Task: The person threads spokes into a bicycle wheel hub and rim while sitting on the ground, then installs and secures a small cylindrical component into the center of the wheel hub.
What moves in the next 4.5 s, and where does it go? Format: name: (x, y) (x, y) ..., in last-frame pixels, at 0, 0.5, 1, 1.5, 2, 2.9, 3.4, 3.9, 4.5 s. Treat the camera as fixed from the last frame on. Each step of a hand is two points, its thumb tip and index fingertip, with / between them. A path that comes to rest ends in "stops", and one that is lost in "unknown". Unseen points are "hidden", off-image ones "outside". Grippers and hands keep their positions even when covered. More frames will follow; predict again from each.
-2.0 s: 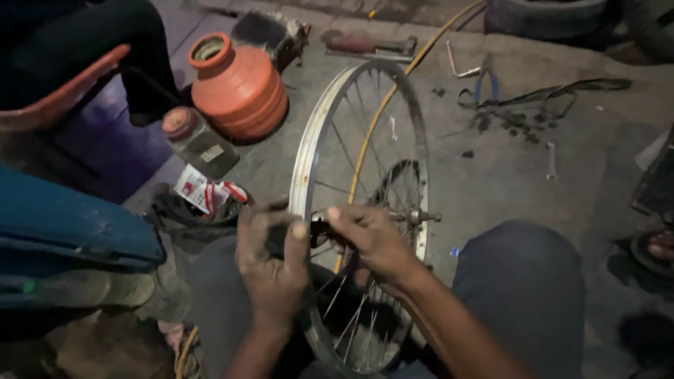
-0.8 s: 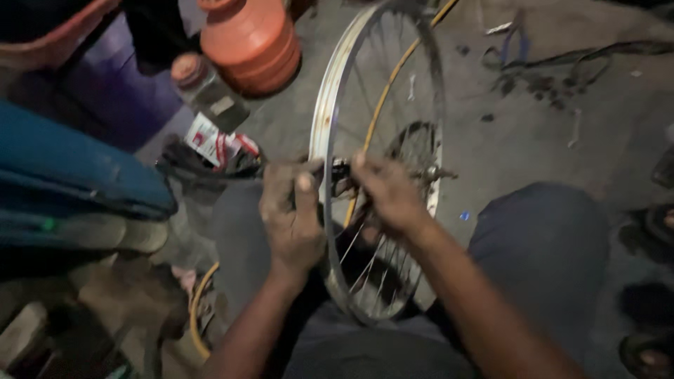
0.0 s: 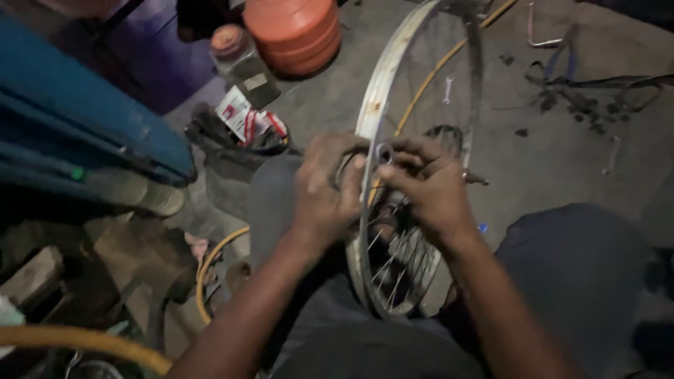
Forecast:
silver spoked bicycle wheel: (413, 163) (420, 158) (426, 148) (425, 158) (426, 162) (410, 174) (395, 169) (394, 168) (394, 176)
small round metal spoke key: (384, 155) (376, 160) (372, 165) (365, 163) (374, 165) (382, 164) (386, 162) (385, 158) (382, 164)
left hand: (359, 159)/(363, 142) (348, 165)/(351, 146) (358, 164)/(354, 152) (348, 163)/(343, 148) (358, 175)/(351, 158) (364, 170)/(355, 148) (365, 165)/(356, 144) (365, 168)/(359, 148) (360, 173)/(352, 152)
right hand: (383, 170)/(385, 146) (387, 168)/(377, 155) (387, 151)/(366, 168) (352, 175)/(360, 153) (381, 173)/(375, 165) (390, 175)/(381, 155) (390, 169)/(387, 154) (391, 167)/(388, 155) (378, 172)/(387, 149)

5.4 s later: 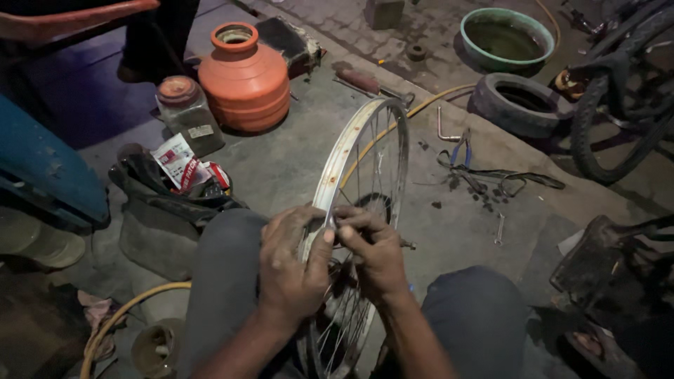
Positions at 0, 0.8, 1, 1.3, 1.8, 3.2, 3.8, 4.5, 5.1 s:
silver spoked bicycle wheel: (356, 237) (360, 219) (373, 212) (361, 205) (342, 217) (335, 227) (353, 228) (350, 219) (353, 216)
small round metal spoke key: (336, 221) hidden hidden hidden hidden (356, 219) (357, 219) stops
left hand: (326, 234)/(319, 213) (329, 229)/(323, 219) (334, 230)/(326, 217) (341, 232)/(330, 217) (335, 243)/(329, 225) (313, 236)/(314, 221) (318, 261)/(320, 238) (318, 254)/(318, 235) (322, 256)/(323, 234)
right hand: (345, 228)/(340, 219) (342, 224)/(341, 213) (340, 226)/(339, 214) (361, 226)/(357, 215) (378, 227)/(366, 221) (349, 221)/(356, 207) (346, 223)/(352, 205) (357, 223)/(359, 209) (359, 222)/(368, 207)

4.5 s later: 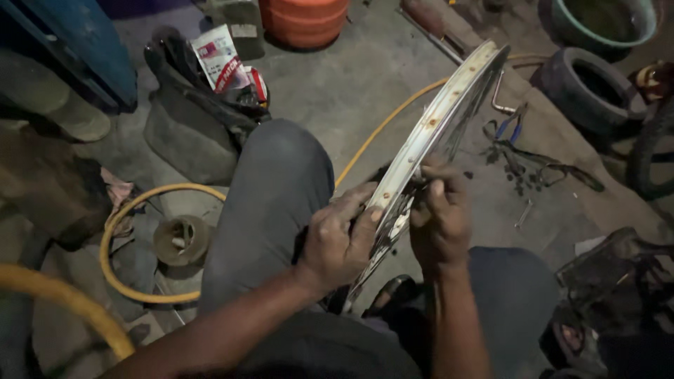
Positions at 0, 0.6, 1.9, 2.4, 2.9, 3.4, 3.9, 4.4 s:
silver spoked bicycle wheel: (421, 179) (425, 176) (423, 172) (434, 177) (432, 186) (432, 174) (410, 161) (403, 161)
small round metal spoke key: (419, 179) (424, 178) (440, 152) (426, 143) (417, 153) (413, 135) (383, 172) (342, 182)
left hand: (374, 208)/(376, 187) (380, 212)/(381, 187) (385, 189)/(388, 174) (373, 180)/(379, 168) (365, 186)/(368, 173) (369, 179)/(373, 172) (340, 171)/(336, 146) (330, 182)/(323, 148)
right hand: (419, 185)/(421, 170) (422, 184)/(433, 170) (426, 156)/(444, 146) (445, 147)/(434, 144) (407, 155)/(413, 122) (416, 143)/(416, 135) (376, 186)/(387, 158) (356, 177)/(337, 179)

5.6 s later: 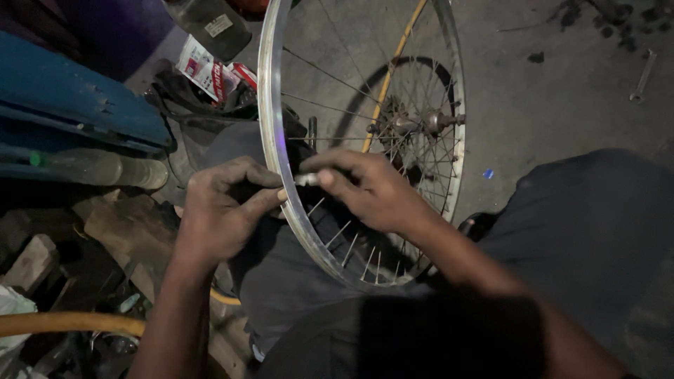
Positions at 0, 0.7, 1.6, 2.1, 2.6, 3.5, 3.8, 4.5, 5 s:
small round metal spoke key: (307, 179) (312, 177) (329, 183) (329, 174) (330, 177) (321, 182) stops
left hand: (283, 192)/(282, 182) (288, 193)/(286, 184) (297, 194)/(296, 184) (299, 191)/(297, 179) (301, 193)/(300, 181) (294, 198)/(293, 186) (291, 197)/(291, 185) (294, 192)/(295, 182) (296, 190)/(295, 180)
right hand: (315, 184)/(306, 165) (322, 196)/(316, 173) (329, 193)/(325, 168) (331, 202)/(333, 169) (337, 202)/(337, 177) (326, 206)/(324, 176) (326, 208)/(327, 181) (316, 183)/(320, 154) (325, 186)/(322, 163)

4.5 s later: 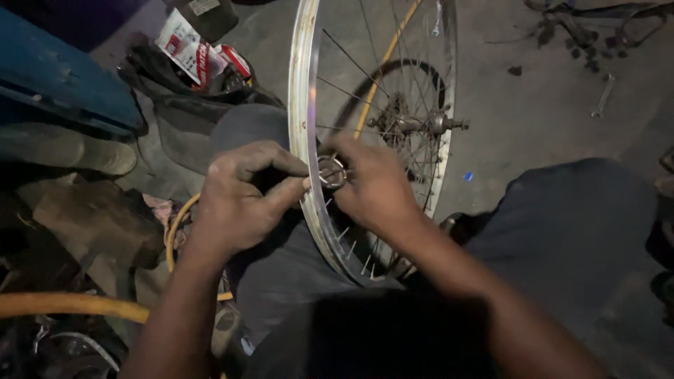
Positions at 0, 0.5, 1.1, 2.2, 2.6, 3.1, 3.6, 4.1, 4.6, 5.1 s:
silver spoked bicycle wheel: (374, 121) (372, 119) (379, 121) (381, 122) (385, 119) (377, 132) (373, 142) (374, 141) (371, 140) (368, 131)
small round metal spoke key: (331, 173) (330, 175) (333, 175) (333, 180) (335, 182) (329, 186) (328, 183) (331, 181) (329, 186) (323, 184)
left hand: (304, 183)/(305, 173) (307, 181)/(306, 171) (308, 186)/(305, 178) (308, 184)/(308, 176) (307, 187)/(306, 179) (299, 191)/(298, 184) (299, 192)/(281, 127) (303, 194)/(286, 117) (300, 194)/(286, 122) (290, 190)/(275, 119)
right hand: (324, 176)/(330, 147) (331, 180)/(331, 157) (339, 199)/(341, 178) (328, 177)/(337, 157) (330, 189)/(334, 154) (325, 190)/(337, 167) (323, 200)/(338, 180) (330, 199)/(342, 179) (328, 211)/(336, 194) (327, 208)/(325, 178)

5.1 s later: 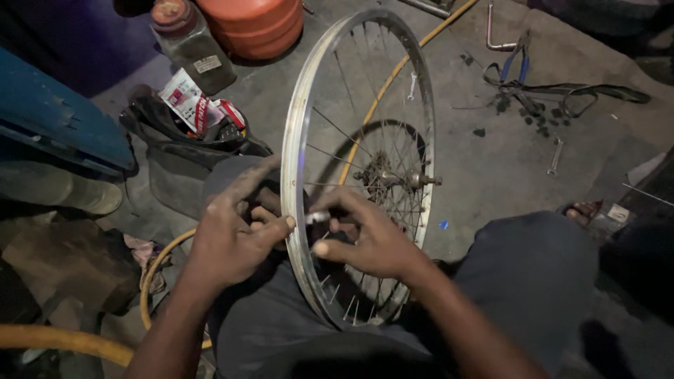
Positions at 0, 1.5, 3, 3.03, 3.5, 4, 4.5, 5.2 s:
silver spoked bicycle wheel: (360, 174) (367, 175) (348, 180) (347, 180) (349, 180) (360, 174) (381, 166) (377, 174)
small round metal spoke key: (317, 218) (349, 221) (340, 230) (338, 230) (329, 227) (337, 245) hidden hidden
thin loose metal spoke: (649, 195) (649, 195) (649, 195) (649, 195) (649, 195) (649, 195) (649, 195) (608, 163)
left hand: (289, 222)/(280, 159) (369, 60)/(364, 54) (354, 69)/(341, 48) (352, 69)/(338, 44) (345, 64)/(337, 43) (338, 71)/(336, 63) (335, 120)/(325, 113) (336, 143)/(310, 129)
right hand: (321, 240)/(320, 212) (353, 218)/(344, 195) (329, 231)/(343, 219) (328, 227)/(344, 218) (322, 243)/(343, 218) (353, 250)/(353, 228) outside (562, 154)/(527, 163)

